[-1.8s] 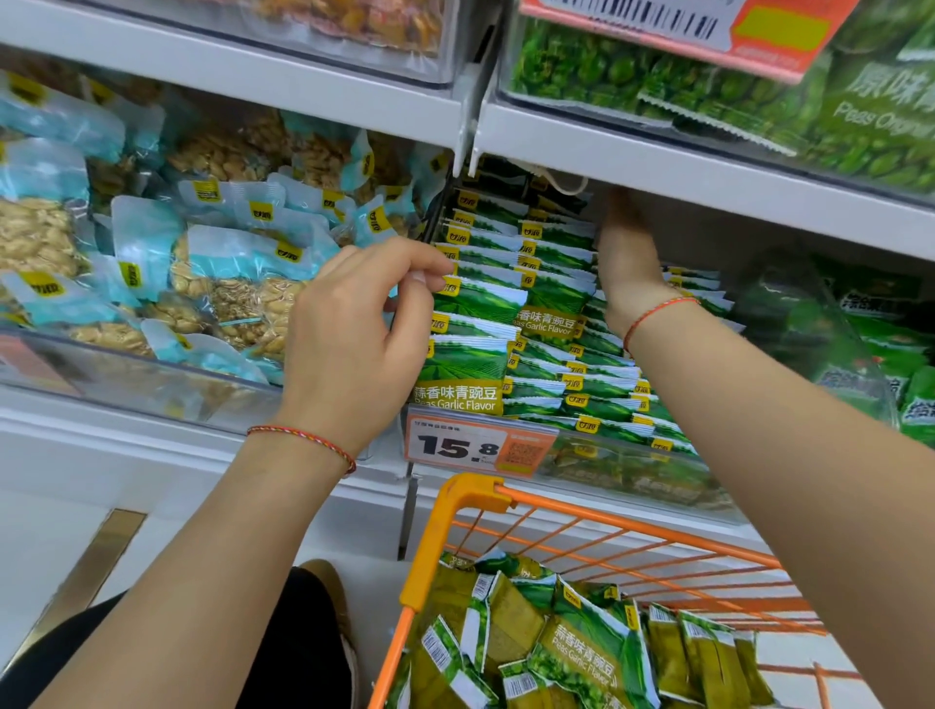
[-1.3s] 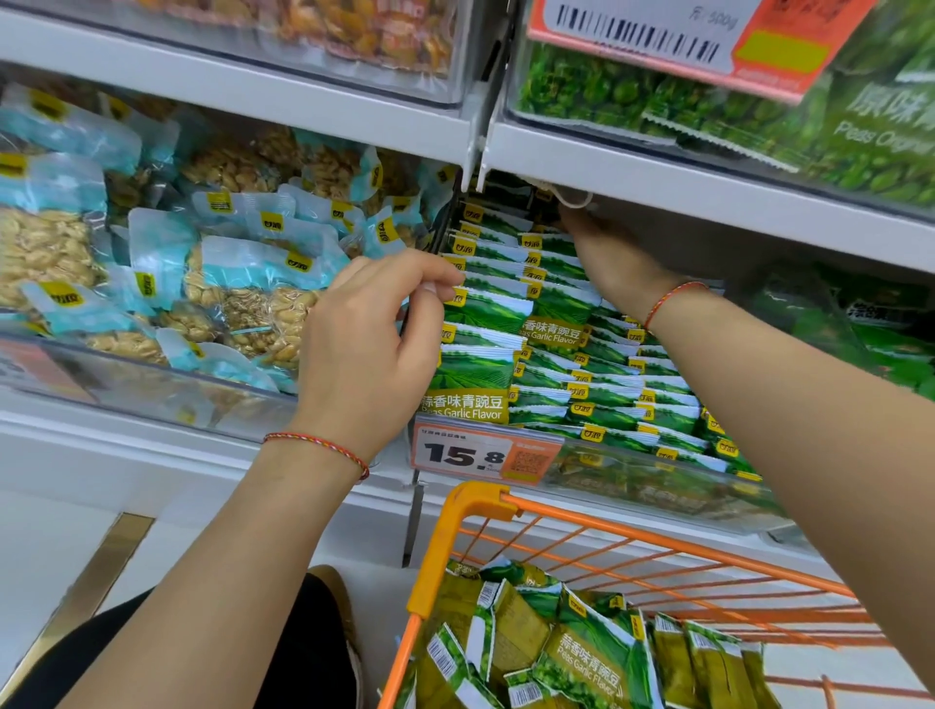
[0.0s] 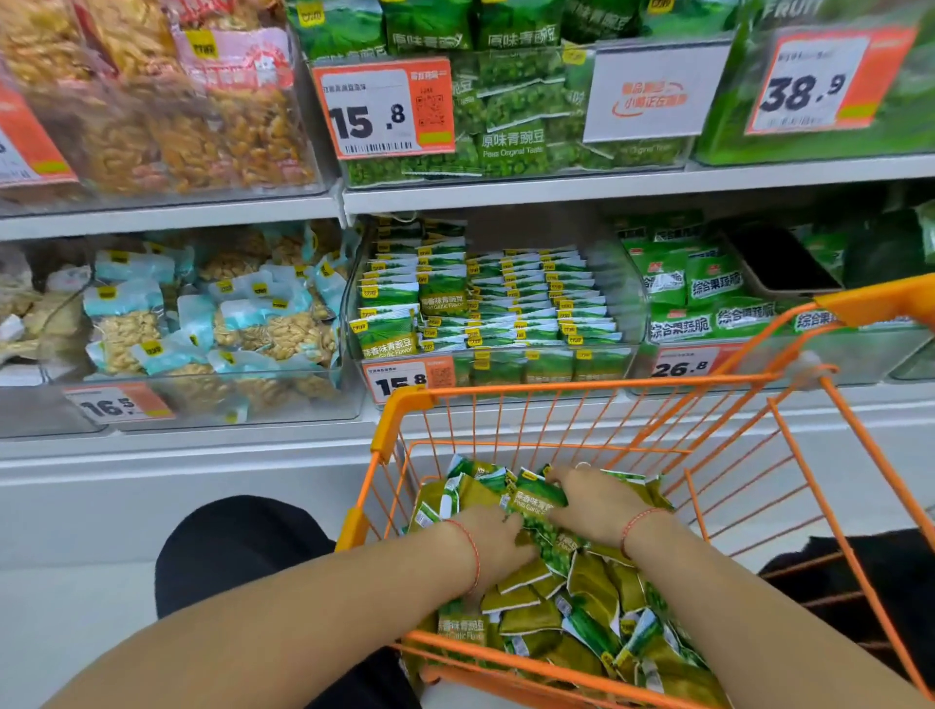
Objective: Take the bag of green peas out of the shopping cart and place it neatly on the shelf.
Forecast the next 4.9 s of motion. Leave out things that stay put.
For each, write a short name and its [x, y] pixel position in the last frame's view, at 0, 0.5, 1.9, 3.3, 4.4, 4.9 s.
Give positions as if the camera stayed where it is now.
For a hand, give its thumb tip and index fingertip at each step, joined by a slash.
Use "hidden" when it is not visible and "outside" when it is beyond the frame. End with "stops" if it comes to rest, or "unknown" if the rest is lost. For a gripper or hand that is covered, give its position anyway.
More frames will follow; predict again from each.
small stack of green pea packets: [536, 504] [543, 484] [565, 404] [486, 287] [446, 311] [448, 323]
left hand: [472, 599]/[534, 540] [534, 499]/[538, 476] [534, 373]/[522, 357] [408, 302]/[386, 272] [398, 310]/[380, 282] [426, 324]/[439, 314]
right hand: [544, 509]/[548, 475] [560, 497]/[558, 487] [556, 389]/[585, 353] [466, 290]/[512, 253] [430, 315]/[468, 271] [490, 310]/[493, 318]

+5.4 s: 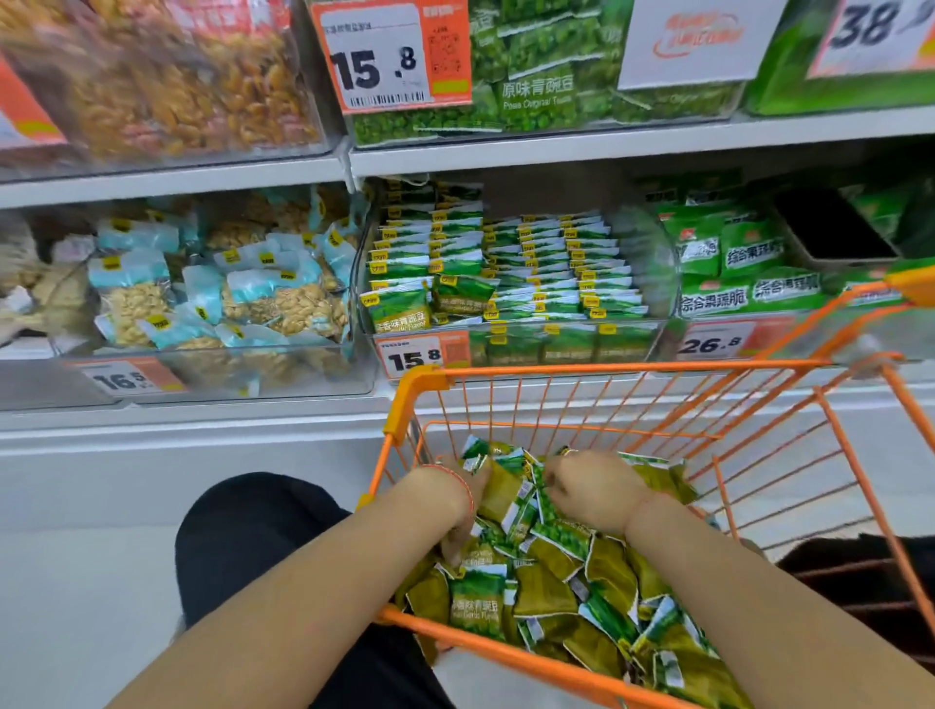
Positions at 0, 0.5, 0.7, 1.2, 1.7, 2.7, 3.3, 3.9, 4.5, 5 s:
bunch of green pea packets: hidden [500, 489] [499, 481] [528, 420] [492, 407] [489, 409] [538, 419] [564, 444] [525, 430] [555, 402]
green pea packet: hidden hidden hidden [642, 391] [621, 358] [592, 410] [600, 401] [619, 392] [612, 407] [601, 420]
left hand: [451, 558]/[490, 457] [472, 527]/[486, 469] [507, 476]/[511, 446] [559, 399]/[545, 383] [501, 375]/[513, 375] [482, 374]/[494, 383] [529, 393]/[529, 402] [559, 424]/[546, 422] [519, 390]/[520, 403] [560, 411]/[553, 392]
right hand: [548, 477]/[550, 475] [497, 520]/[522, 503] [522, 496]/[547, 488] [665, 368]/[668, 390] [637, 393]/[622, 381] [582, 418]/[612, 372] [590, 400]/[596, 375] [601, 394]/[620, 395] [607, 395]/[652, 374] [578, 415]/[635, 383]

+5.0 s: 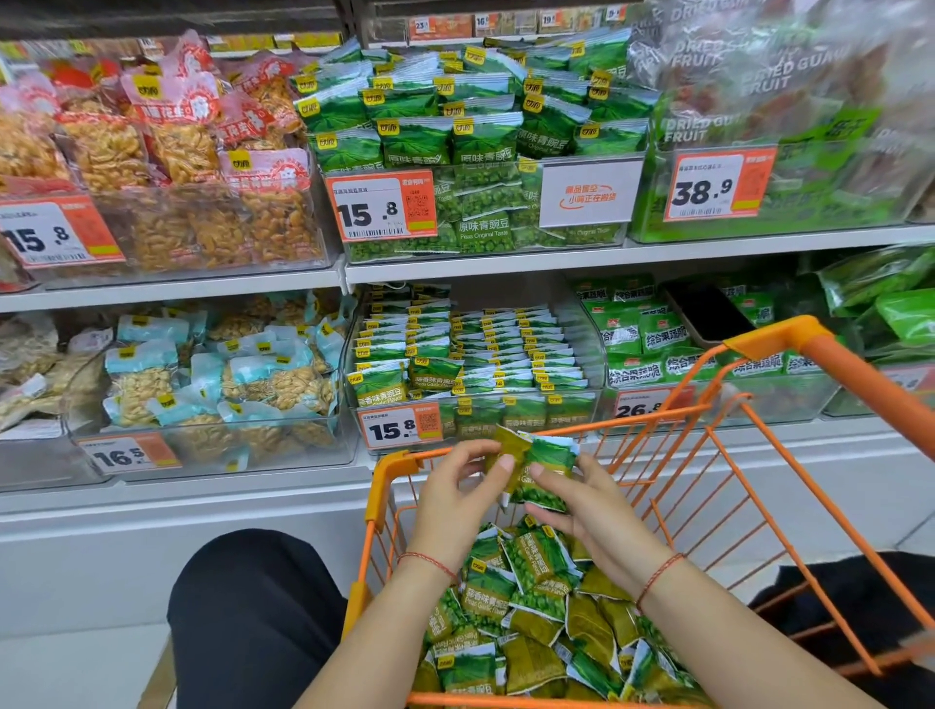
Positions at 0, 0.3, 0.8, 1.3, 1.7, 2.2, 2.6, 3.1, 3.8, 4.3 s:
bunch of green pea packets: [507, 455] [467, 454] [511, 473] [508, 466] [500, 372] [463, 349] [439, 367] [436, 377] [428, 383] [427, 385]
green pea packet: [548, 471] [548, 465] [526, 473] [513, 466] [503, 372] [466, 349] [442, 363] [437, 374] hidden hidden
left hand: [512, 462]/[505, 446] [497, 439]/[445, 430] [505, 449]/[475, 432] [494, 444]/[472, 435] [428, 355]/[423, 340] [426, 340]/[418, 343] [392, 317]/[398, 315] [391, 348]/[398, 341] [422, 376]/[427, 338] [433, 349]/[431, 343]
right hand: [527, 465]/[576, 441] [541, 457]/[572, 435] [527, 473]/[546, 440] [490, 479]/[507, 439] [487, 375]/[510, 359] [455, 358]/[471, 340] [436, 378]/[440, 343] [432, 370]/[444, 337] [440, 382]/[446, 402] [458, 379]/[451, 390]

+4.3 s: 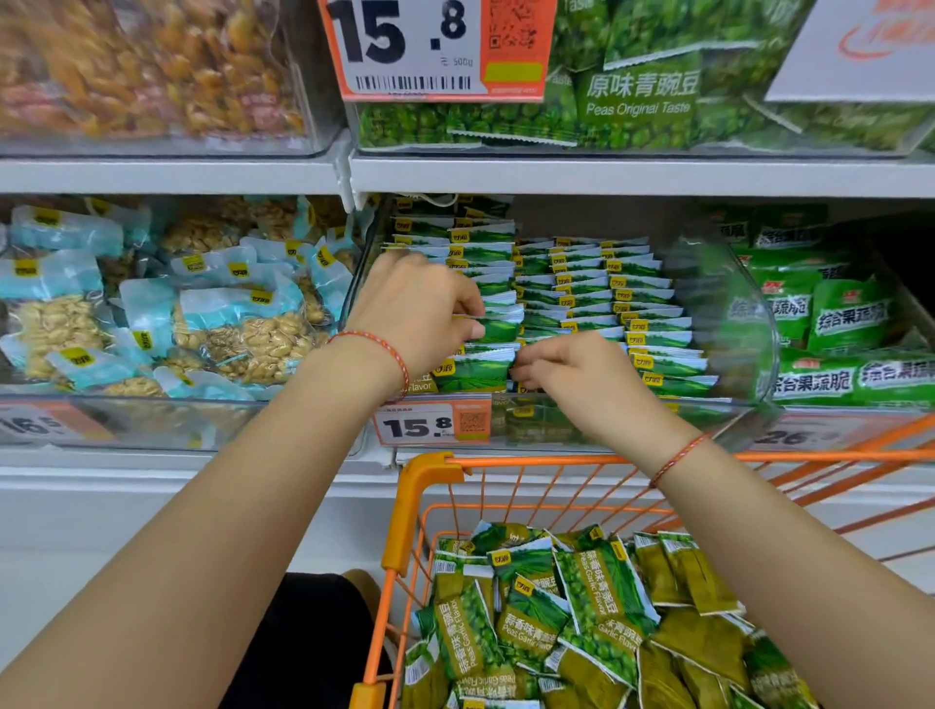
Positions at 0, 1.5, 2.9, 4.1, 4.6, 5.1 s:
stack of garlic pea packets: hidden [600, 592] [603, 597] [622, 573] [661, 519] [676, 560]
left hand: [490, 311]/[486, 298] [450, 337]/[449, 345] [540, 609]/[516, 606] [651, 581]/[577, 503] [618, 469]/[580, 424] [652, 482]/[584, 410]
right hand: [525, 363]/[510, 375] [496, 312]/[505, 330] [616, 573]/[638, 556] [691, 547]/[686, 507] [744, 529]/[734, 511] [719, 508]/[730, 507]

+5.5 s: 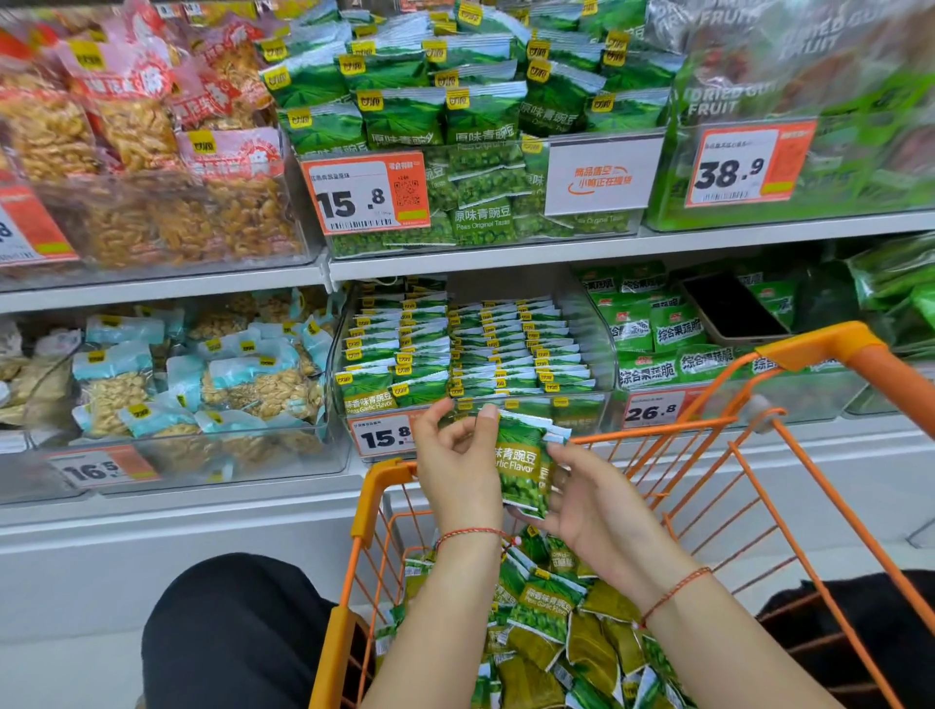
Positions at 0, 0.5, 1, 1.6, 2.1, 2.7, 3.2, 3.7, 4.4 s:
stack of garlic pea packets: [523, 460] [515, 452] [523, 449] [525, 460] [518, 455] [498, 397] [498, 312] [469, 284] [474, 292]
left hand: [490, 406]/[455, 398] [484, 407]/[482, 456] [498, 402]/[496, 406] [506, 417]/[474, 415] [522, 409]/[478, 405] [495, 355]/[461, 355] [420, 355]/[405, 329] [416, 355]/[401, 348] [417, 355]/[401, 347]
right hand: [529, 449]/[521, 446] [532, 448]/[527, 424] [507, 456]/[512, 429] [502, 467]/[520, 451] [503, 473]/[515, 459] [477, 407]/[499, 407] [469, 317]/[507, 298] [444, 278]/[472, 272] [451, 306]/[478, 284]

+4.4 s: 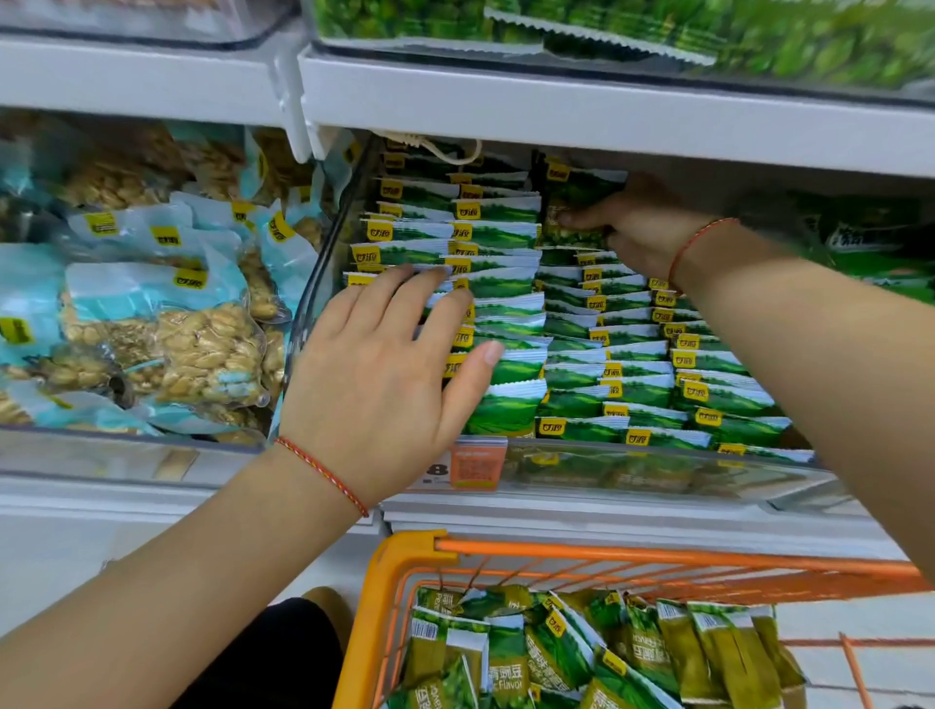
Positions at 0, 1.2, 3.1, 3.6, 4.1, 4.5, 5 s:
stack of garlic pea packets: [580, 202] [558, 191] [581, 223] stops
green pea packet: hidden hidden hidden hidden outside [663, 607] [533, 545]
left hand: [486, 332]/[449, 297] [488, 331]/[451, 293] outside unknown
right hand: [537, 222]/[579, 186] [564, 216]/[585, 164] unknown

